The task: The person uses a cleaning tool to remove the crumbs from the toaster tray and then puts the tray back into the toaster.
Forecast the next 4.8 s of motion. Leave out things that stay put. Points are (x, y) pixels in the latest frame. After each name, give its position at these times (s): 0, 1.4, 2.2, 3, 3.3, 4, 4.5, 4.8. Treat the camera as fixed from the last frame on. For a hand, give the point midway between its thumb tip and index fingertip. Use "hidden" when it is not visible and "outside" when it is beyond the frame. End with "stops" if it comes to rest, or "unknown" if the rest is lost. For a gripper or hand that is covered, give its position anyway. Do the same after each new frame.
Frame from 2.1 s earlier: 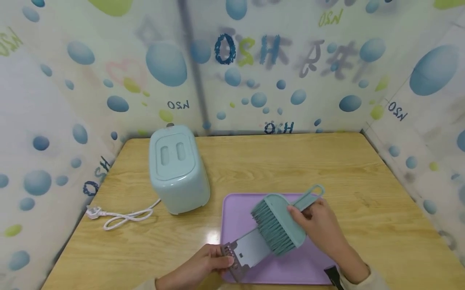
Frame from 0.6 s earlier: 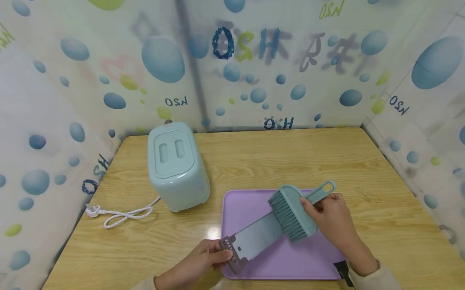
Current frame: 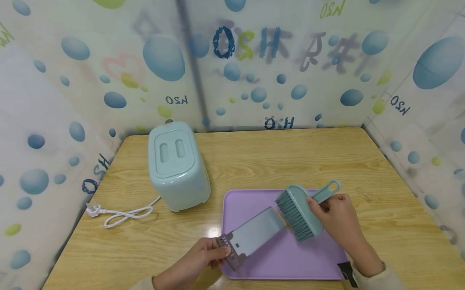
metal toaster crumb tray: (252, 236) (245, 241) (241, 241) (250, 235) (251, 235) (250, 233) stops
teal hand brush: (304, 210) (279, 225) (275, 227) (285, 220) (290, 217) (296, 211) stops
left hand: (225, 256) (232, 248) (231, 251) (230, 252) stops
right hand: (311, 209) (283, 212) (279, 215) (291, 207) (295, 205) (303, 205) (305, 204) (308, 206)

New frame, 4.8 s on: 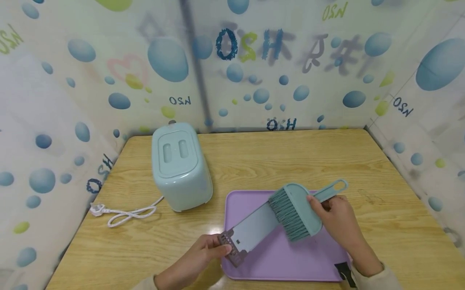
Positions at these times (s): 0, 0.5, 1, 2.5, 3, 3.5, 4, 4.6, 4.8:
teal hand brush: (302, 209) (302, 210) (307, 213) (314, 201) (305, 203) (291, 208) (289, 210) (287, 211) (285, 213)
left hand: (230, 251) (229, 249) (231, 246) (228, 241) (230, 241) (231, 241) (231, 242) (233, 246) (234, 246)
right hand: (310, 207) (314, 207) (314, 206) (323, 194) (312, 195) (297, 198) (295, 200) stops

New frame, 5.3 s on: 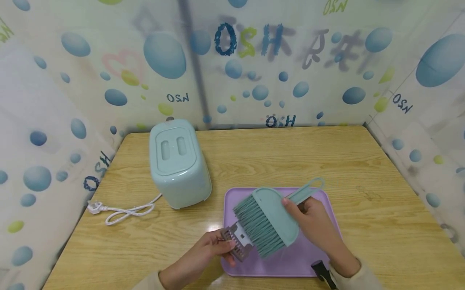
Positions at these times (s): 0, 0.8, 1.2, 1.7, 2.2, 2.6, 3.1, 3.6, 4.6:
metal toaster crumb tray: (242, 235) (247, 234) (251, 230) (253, 230) (254, 229) (254, 226) (253, 225) stops
teal hand brush: (275, 217) (279, 212) (290, 206) (302, 199) (305, 198) (308, 202) (314, 207) (317, 210) (316, 199)
right hand: (280, 204) (284, 203) (298, 200) (310, 196) (316, 197) (320, 200) (324, 200) (324, 202) (326, 196)

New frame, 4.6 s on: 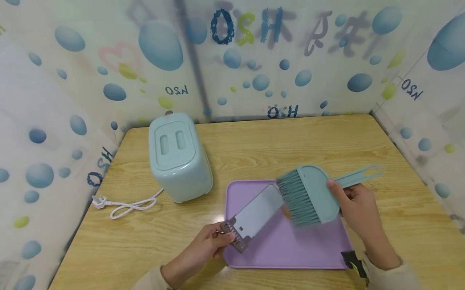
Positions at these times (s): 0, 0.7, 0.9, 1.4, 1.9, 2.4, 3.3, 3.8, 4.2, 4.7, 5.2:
metal toaster crumb tray: (254, 217) (240, 231) (241, 230) (244, 230) (255, 221) (256, 220) (253, 217) stops
teal hand brush: (318, 193) (274, 211) (275, 211) (278, 210) (295, 200) (307, 195) (312, 203) (314, 205) (316, 206) (321, 210) (324, 205)
right hand: (328, 190) (283, 205) (282, 205) (283, 203) (300, 192) (312, 193) (320, 196) (323, 197) (324, 197) (327, 200) (331, 196)

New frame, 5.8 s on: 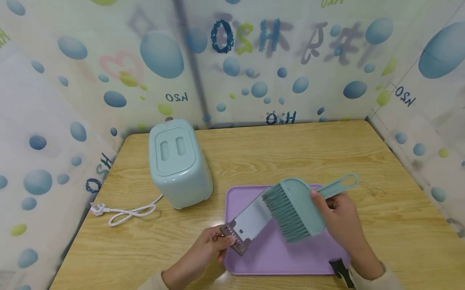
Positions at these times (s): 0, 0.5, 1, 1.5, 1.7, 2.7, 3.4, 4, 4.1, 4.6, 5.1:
metal toaster crumb tray: (253, 220) (242, 232) (233, 241) (240, 235) (246, 231) (254, 226) (252, 223) (252, 221) (251, 220) (247, 217) (246, 215)
teal hand brush: (302, 206) (277, 212) (266, 217) (271, 213) (277, 209) (298, 195) (306, 203) (307, 204) (307, 203) (309, 209) (316, 211)
right hand: (309, 194) (285, 200) (270, 203) (277, 204) (282, 201) (304, 193) (311, 197) (310, 194) (309, 193) (316, 201) (323, 203)

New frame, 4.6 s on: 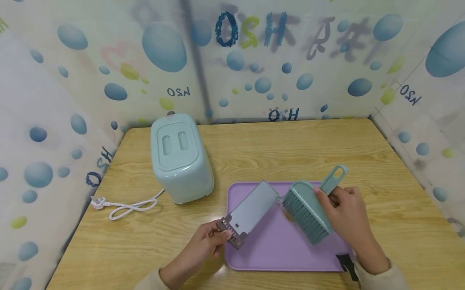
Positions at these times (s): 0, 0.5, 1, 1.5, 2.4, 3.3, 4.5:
teal hand brush: (313, 207) (320, 209) (322, 207) (326, 206) (360, 198) (385, 205) (386, 210)
right hand: (320, 200) (327, 201) (330, 201) (337, 200) (372, 191) (398, 198) (401, 204)

